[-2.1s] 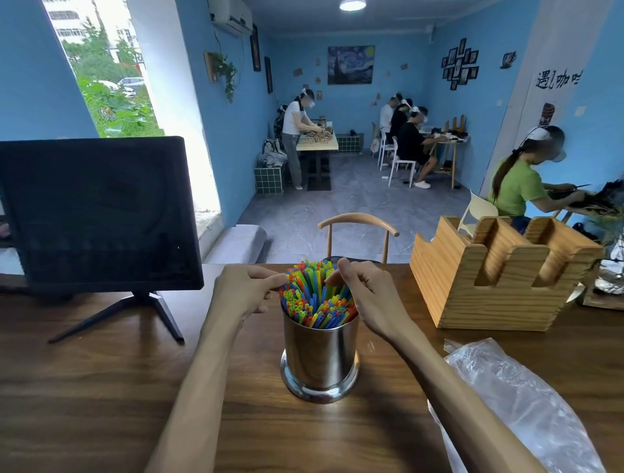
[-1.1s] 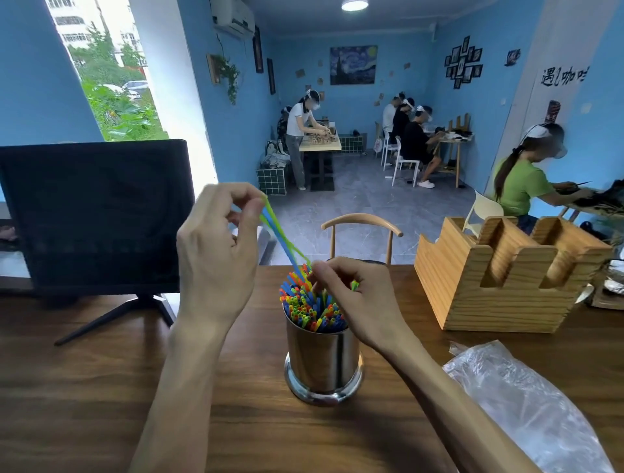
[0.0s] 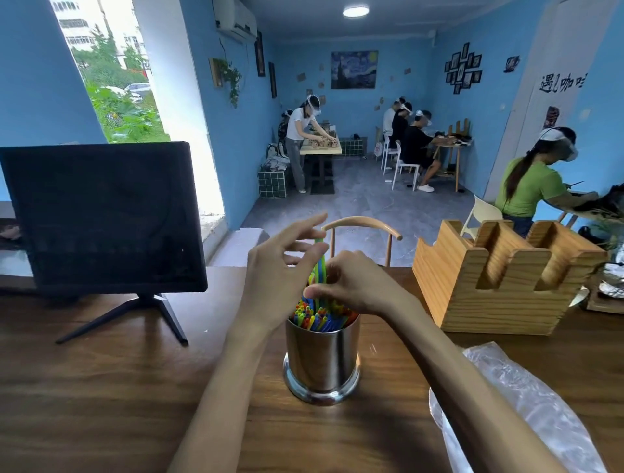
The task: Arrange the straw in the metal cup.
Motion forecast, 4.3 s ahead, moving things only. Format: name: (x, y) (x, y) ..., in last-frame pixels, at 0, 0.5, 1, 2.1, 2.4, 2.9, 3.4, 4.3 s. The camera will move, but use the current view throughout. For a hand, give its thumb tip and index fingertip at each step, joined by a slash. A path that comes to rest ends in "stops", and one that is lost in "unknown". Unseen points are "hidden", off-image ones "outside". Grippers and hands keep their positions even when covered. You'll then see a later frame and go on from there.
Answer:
pair of red and green straws: hidden hidden hidden (314, 263) (321, 203) (275, 246) (302, 262) hidden
left hand: (321, 244)/(322, 212) (318, 271)/(314, 254) (322, 287)/(322, 274) (294, 261)/(290, 249) (307, 249)/(315, 233) (243, 228)/(248, 227) (304, 247)/(304, 222) (305, 269)/(308, 259)
right hand: (304, 291)/(342, 293) (305, 289)/(307, 289) (317, 294)/(319, 293) (303, 238)/(308, 243) (337, 163)/(334, 162) (337, 272)/(339, 268) (332, 262)/(331, 265) (320, 262)/(320, 269)

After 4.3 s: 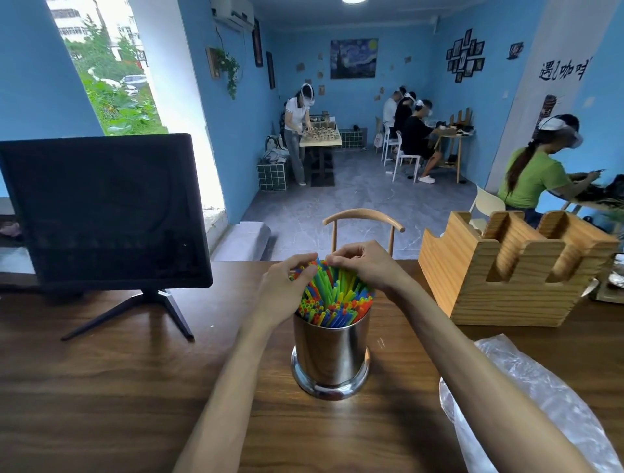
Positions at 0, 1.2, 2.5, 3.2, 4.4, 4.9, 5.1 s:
green straw: hidden hidden (291, 233) (363, 231) hidden hidden hidden
left hand: (313, 263)/(315, 253) (310, 261)/(316, 253) (284, 223)/(289, 223) (326, 279)/(327, 269) (321, 271)/(328, 266) (317, 270)/(329, 253) (317, 270)/(333, 258)
right hand: (328, 256)/(328, 264) (331, 270)/(334, 268) (329, 247)/(326, 257) (385, 192)/(380, 187) (328, 263)/(331, 248) (331, 264)/(327, 256) (333, 264)/(332, 253)

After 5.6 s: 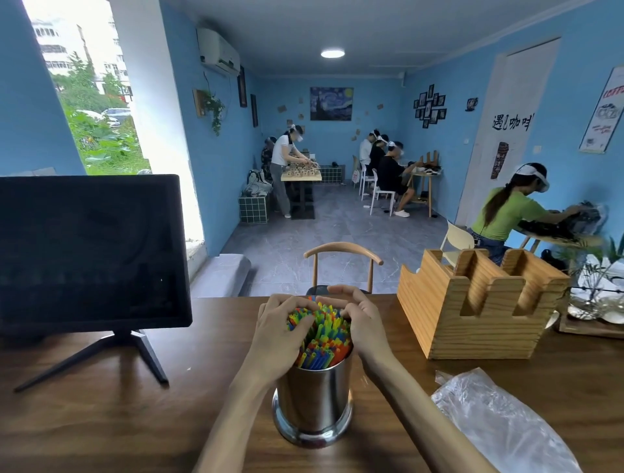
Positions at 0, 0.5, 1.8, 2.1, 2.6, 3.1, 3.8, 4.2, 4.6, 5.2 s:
pair of yellow and green straws: hidden hidden (346, 320) (348, 305) (340, 268) (271, 278) (308, 316) hidden hidden hidden
green straw: hidden hidden hidden hidden hidden hidden hidden (334, 315) (345, 296) (300, 273)
left hand: (311, 312)/(320, 307) (311, 313)/(317, 312) (344, 345)/(335, 325) (343, 347)/(336, 322) (322, 298)/(329, 295) (252, 264)/(256, 273) (312, 307)/(315, 285) (316, 313)/(318, 309) (333, 315)/(329, 297) (269, 273)/(266, 269)
right hand: (343, 309)/(329, 292) (342, 308)/(341, 307) (342, 315)/(342, 323) (354, 268)/(349, 281) (372, 222)/(362, 230) (337, 299)/(325, 297) (334, 316)/(337, 314) (327, 312)/(331, 299) (345, 258)/(354, 248) (359, 270)/(363, 262)

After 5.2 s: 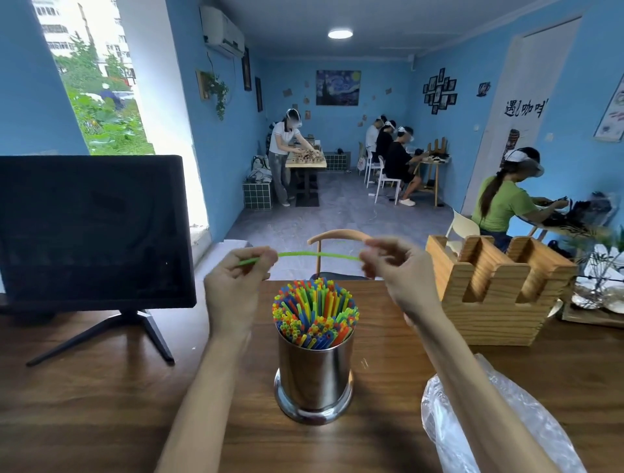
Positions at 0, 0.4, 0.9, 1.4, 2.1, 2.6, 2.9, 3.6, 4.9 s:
green straw: (302, 255) (289, 274) hidden hidden hidden hidden hidden hidden hidden
pair of yellow and green straws: hidden hidden hidden (344, 299) (322, 245) (311, 262) (282, 271) (272, 287) hidden
left hand: (272, 253)/(268, 250) (278, 249)/(258, 219) (323, 297)/(322, 297) (321, 297)/(321, 296) (298, 275)/(296, 253) (288, 273)/(263, 238) (248, 250)/(250, 240) (232, 237)/(251, 281) (302, 298)/(299, 281)
right hand: (362, 253)/(366, 244) (343, 279)/(346, 277) (344, 290)/(347, 296) (342, 283)/(346, 288) (388, 206)/(382, 203) (377, 245)/(370, 243) (346, 265)/(342, 267) (317, 305)/(316, 305) (321, 298)/(316, 283)

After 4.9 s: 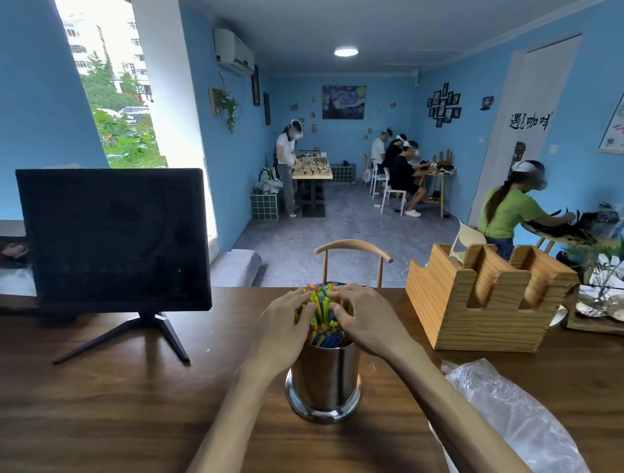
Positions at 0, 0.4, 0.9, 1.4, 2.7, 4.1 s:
blue straw: hidden hidden hidden (345, 291) (333, 274) (343, 258)
left hand: (313, 300)/(310, 285) (311, 303)/(311, 288) (296, 300)/(297, 301) (287, 285)/(290, 287) (313, 310)/(311, 294) (317, 270)/(315, 248)
right hand: (331, 300)/(326, 287) (342, 282)/(339, 276) (341, 290)/(343, 292) (342, 269)/(344, 271) (325, 306)/(347, 255) (340, 244)/(339, 252)

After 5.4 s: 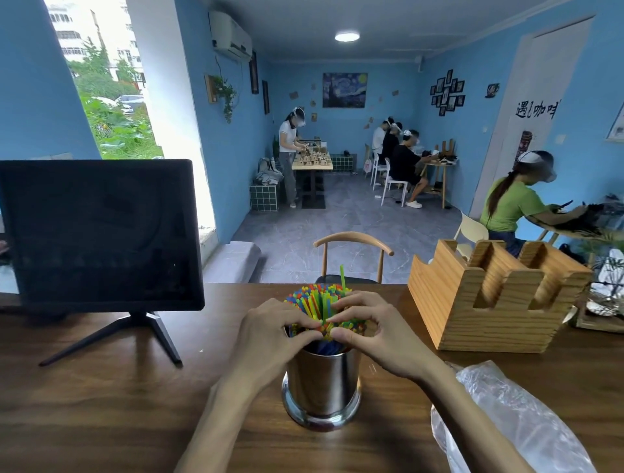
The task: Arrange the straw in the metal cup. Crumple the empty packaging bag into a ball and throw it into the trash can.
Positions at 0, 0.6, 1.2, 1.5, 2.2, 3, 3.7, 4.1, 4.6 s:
metal cup of colorful straws: (323, 373) (323, 373) (323, 373) (323, 373) (326, 331) (321, 330) stops
clear plastic packaging bag: (512, 425) (512, 425) (512, 425) (512, 425) (512, 425) (512, 425) (534, 457) outside (552, 470)
left hand: (323, 334)/(319, 324) (315, 313)/(314, 287) (311, 286)/(311, 270) (289, 292)/(284, 271) (332, 369)/(291, 297) (365, 360)/(357, 339) (502, 429)/(502, 417) (490, 421)/(492, 426) (479, 381)/(487, 421)
right hand: (331, 329)/(328, 321) (331, 290)/(328, 270) (337, 283)/(329, 272) (370, 291)/(366, 267) (314, 358)/(350, 299) (399, 362)/(405, 335) (514, 437)/(511, 417) (508, 429)/(525, 464) (508, 408)/(484, 414)

